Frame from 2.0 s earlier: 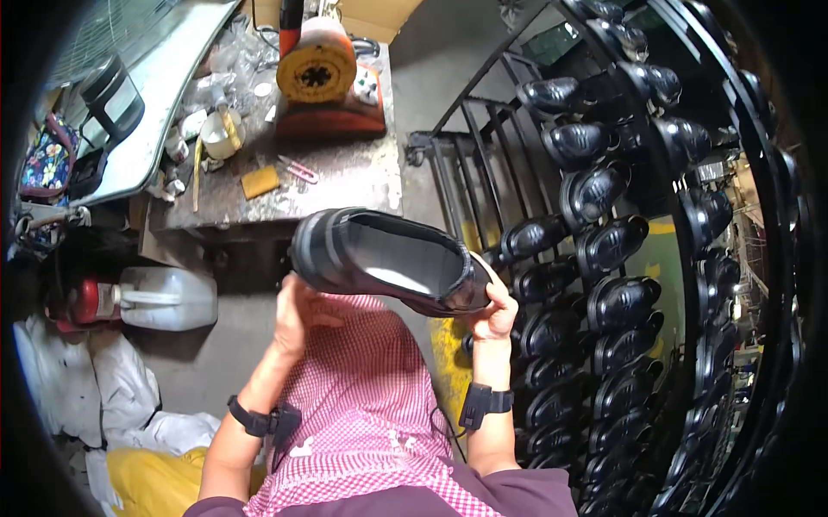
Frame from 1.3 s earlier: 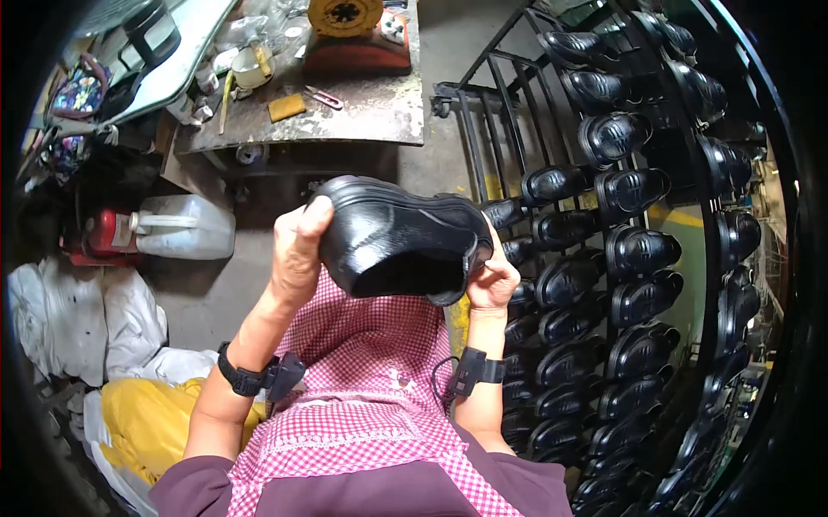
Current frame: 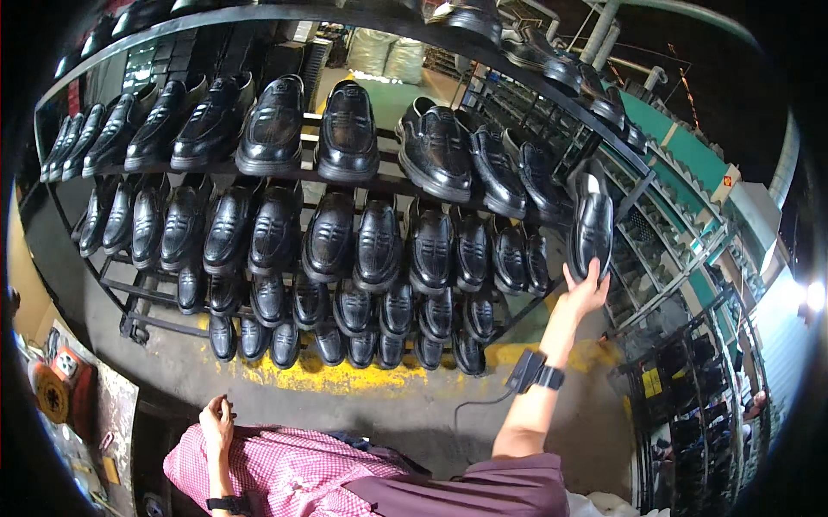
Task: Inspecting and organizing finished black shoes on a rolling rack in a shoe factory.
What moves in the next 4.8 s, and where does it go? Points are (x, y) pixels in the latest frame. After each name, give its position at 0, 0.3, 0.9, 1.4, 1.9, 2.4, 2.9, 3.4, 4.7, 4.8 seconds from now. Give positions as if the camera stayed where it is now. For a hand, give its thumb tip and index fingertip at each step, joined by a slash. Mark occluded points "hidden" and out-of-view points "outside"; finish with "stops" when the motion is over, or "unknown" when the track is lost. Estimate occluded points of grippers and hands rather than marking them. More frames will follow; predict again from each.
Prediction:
black leather shoe: (591, 222) (572, 189) hidden hidden hidden hidden hidden hidden hidden hidden
black leather shoe: hidden hidden hidden hidden hidden (28, 196) (79, 337) (42, 331) (33, 330) (33, 335)
left hand: (225, 399)/(226, 396) (223, 404)/(223, 400) (180, 460)/(179, 453) (183, 450)/(181, 446) (165, 428)/(163, 422) (184, 454)/(181, 446) (189, 452)/(185, 448) (183, 449)/(180, 445) (181, 455)/(179, 452) (183, 456)/(179, 452)
right hand: (595, 259)/(603, 261) (583, 205)/(590, 219) (142, 170)/(170, 117) unknown

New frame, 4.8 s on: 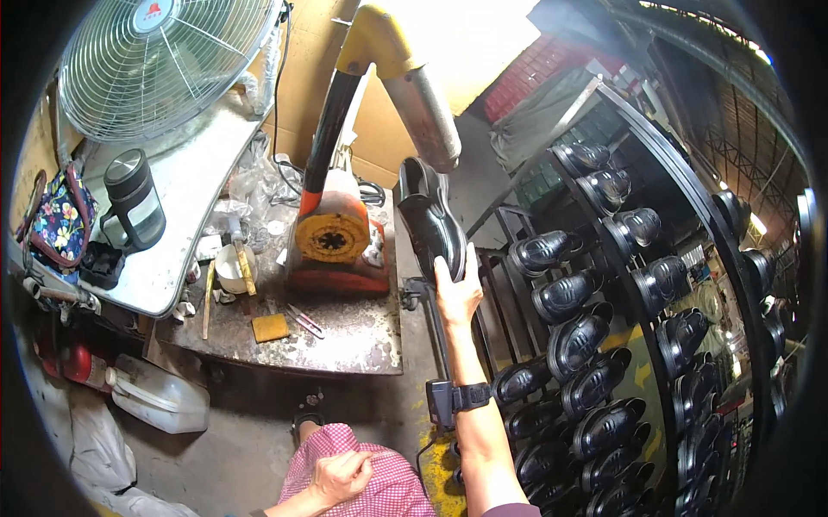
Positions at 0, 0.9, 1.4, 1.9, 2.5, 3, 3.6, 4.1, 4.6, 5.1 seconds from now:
black leather shoe: (431, 220) (445, 341) (394, 437) (394, 423) (438, 257) (449, 219) (433, 273) (401, 405) (355, 418) (330, 415)
left hand: (366, 462)/(369, 456) (362, 458)/(364, 455) (313, 464)/(350, 429) (347, 432)/(356, 390) (384, 245)/(377, 231) (394, 205)/(383, 199) (351, 239)/(367, 240) (330, 340)/(364, 361) (348, 446)/(339, 429) (343, 470)/(305, 432)
right hand: (440, 260)/(475, 245) (509, 392)/(498, 352) (487, 452)/(459, 416) (482, 447)/(450, 439) (386, 477)/(400, 460) (394, 473)/(403, 460) (391, 477)/(405, 457) (478, 438)/(457, 421) (410, 472)/(398, 460) (387, 468)/(371, 458)

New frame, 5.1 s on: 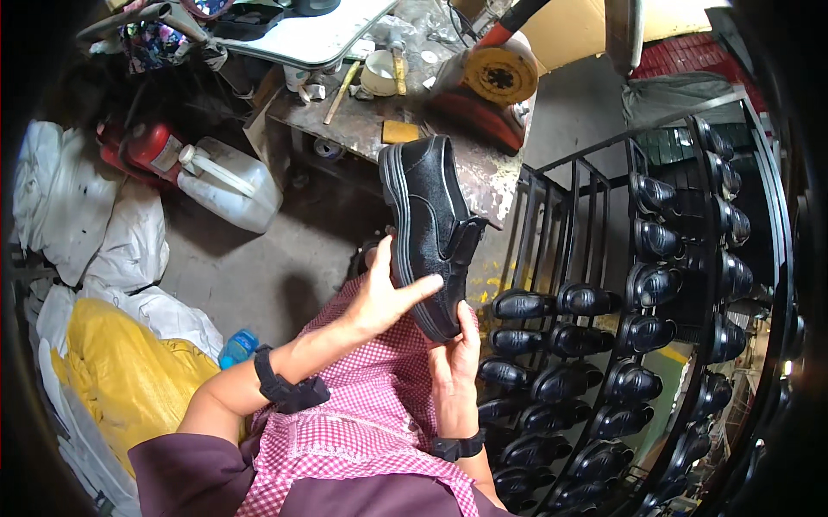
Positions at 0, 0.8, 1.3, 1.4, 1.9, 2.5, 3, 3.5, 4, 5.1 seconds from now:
black leather shoe: (430, 233) (306, 253) (312, 236) (312, 238) (276, 228) (266, 251) (265, 236) (271, 251) (287, 230) hidden
wooden-handled brush: (399, 67) (402, 68) (397, 75) (397, 80) (374, 142) (300, 238) (345, 159) (403, 74) (398, 80) (398, 80)
left hand: (436, 283)/(406, 236) (296, 282)/(281, 256) (303, 265)/(283, 237) (305, 268)/(283, 235) (275, 265)/(247, 219) (261, 299)/(236, 241) (262, 285)/(234, 233) (250, 273)/(259, 258) (257, 245)/(289, 246) (462, 311)/(470, 304)
right hand: (466, 304)/(451, 291) (389, 92)/(418, 71) (409, 81)/(413, 84) (412, 81)/(413, 85) (440, 150)/(429, 144) (365, 217)/(356, 211) (396, 163)/(390, 160) (410, 94)/(418, 85) (383, 256)/(378, 168) unknown

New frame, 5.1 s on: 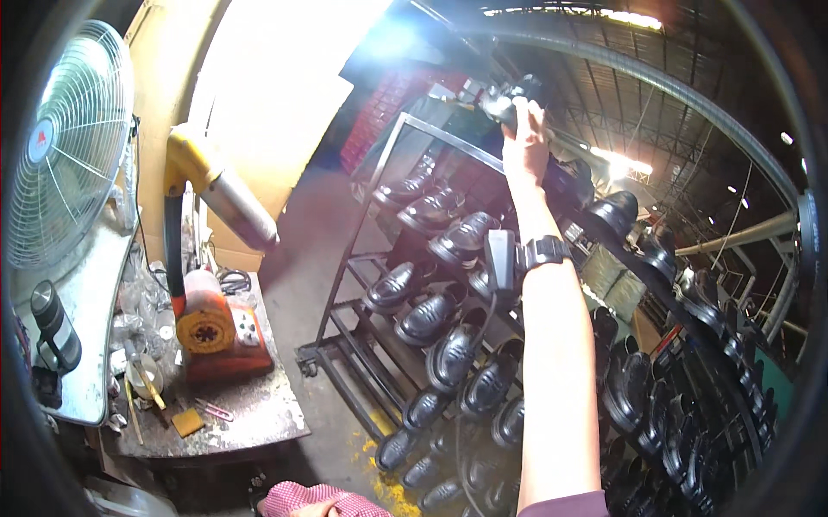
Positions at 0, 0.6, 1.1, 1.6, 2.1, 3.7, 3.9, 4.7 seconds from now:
black leather shoe: (514, 103) (493, 138) stops
black leather shoe: (569, 178) (569, 167) (379, 417) (323, 460) (323, 394) (275, 293) (290, 304) (299, 339)
left hand: (332, 511)/(334, 501) (334, 504)/(336, 496) (334, 486)/(327, 459) (347, 508)/(307, 471) (318, 505)/(303, 487) (307, 503)/(305, 495) stops
right hand: (503, 127)/(519, 98) (550, 169)/(571, 150) (422, 494)/(424, 485) (402, 502)/(369, 488) (362, 430)/(346, 427) (307, 307)/(297, 307) (305, 338)/(325, 321) (341, 370)/(351, 345)

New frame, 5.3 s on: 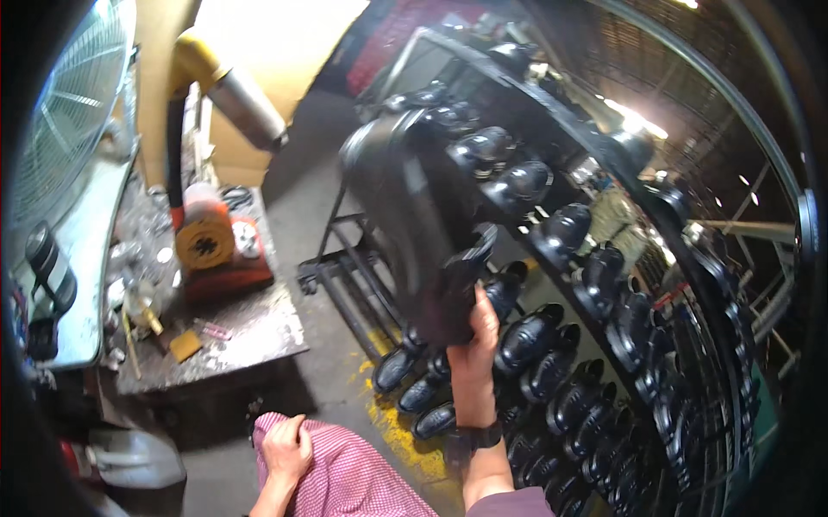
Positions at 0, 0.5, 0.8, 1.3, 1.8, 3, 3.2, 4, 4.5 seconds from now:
black leather shoe: (420, 220) (560, 83) stops
black leather shoe: (624, 153) (624, 153) (634, 146) (627, 143) (372, 250) (289, 188) (295, 177) (302, 259) (294, 344)
left hand: (300, 430)/(299, 420) (298, 428)/(298, 420) (298, 428)/(298, 421) (297, 429)/(296, 420) (304, 427)/(302, 417) (299, 428)/(298, 419) (298, 428)/(297, 419) (296, 428)/(295, 419) (204, 372)/(240, 360)
right hand: (481, 308)/(469, 277) (582, 80)/(569, 91) (629, 124)/(633, 152) (617, 197)/(626, 191) (406, 310)/(384, 300) (311, 208)/(294, 209) (311, 199)/(296, 200) (348, 298)/(335, 286) (378, 351)/(345, 337)

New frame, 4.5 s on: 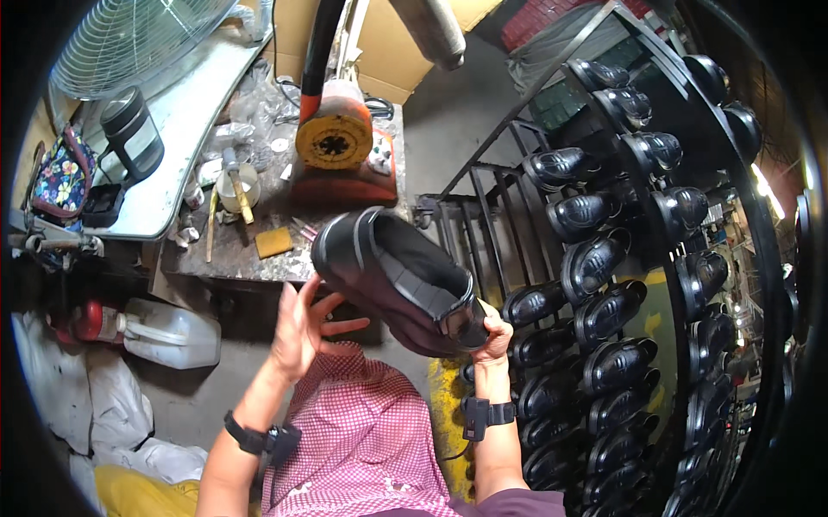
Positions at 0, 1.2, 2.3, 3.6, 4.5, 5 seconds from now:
black leather shoe: (399, 280) (439, 106) (405, 132) (385, 135) (378, 207) (387, 278)
left hand: (289, 284)/(333, 279) (363, 94)/(388, 102) (347, 156)/(376, 138) (323, 175)/(352, 153) (256, 224)/(294, 200) (277, 277)/(316, 244)
right hand: (488, 322)/(457, 292) (378, 383)/(382, 370) (382, 382)/(382, 373) (386, 381)/(385, 373) (398, 372)/(407, 350) (494, 343)/(486, 301)

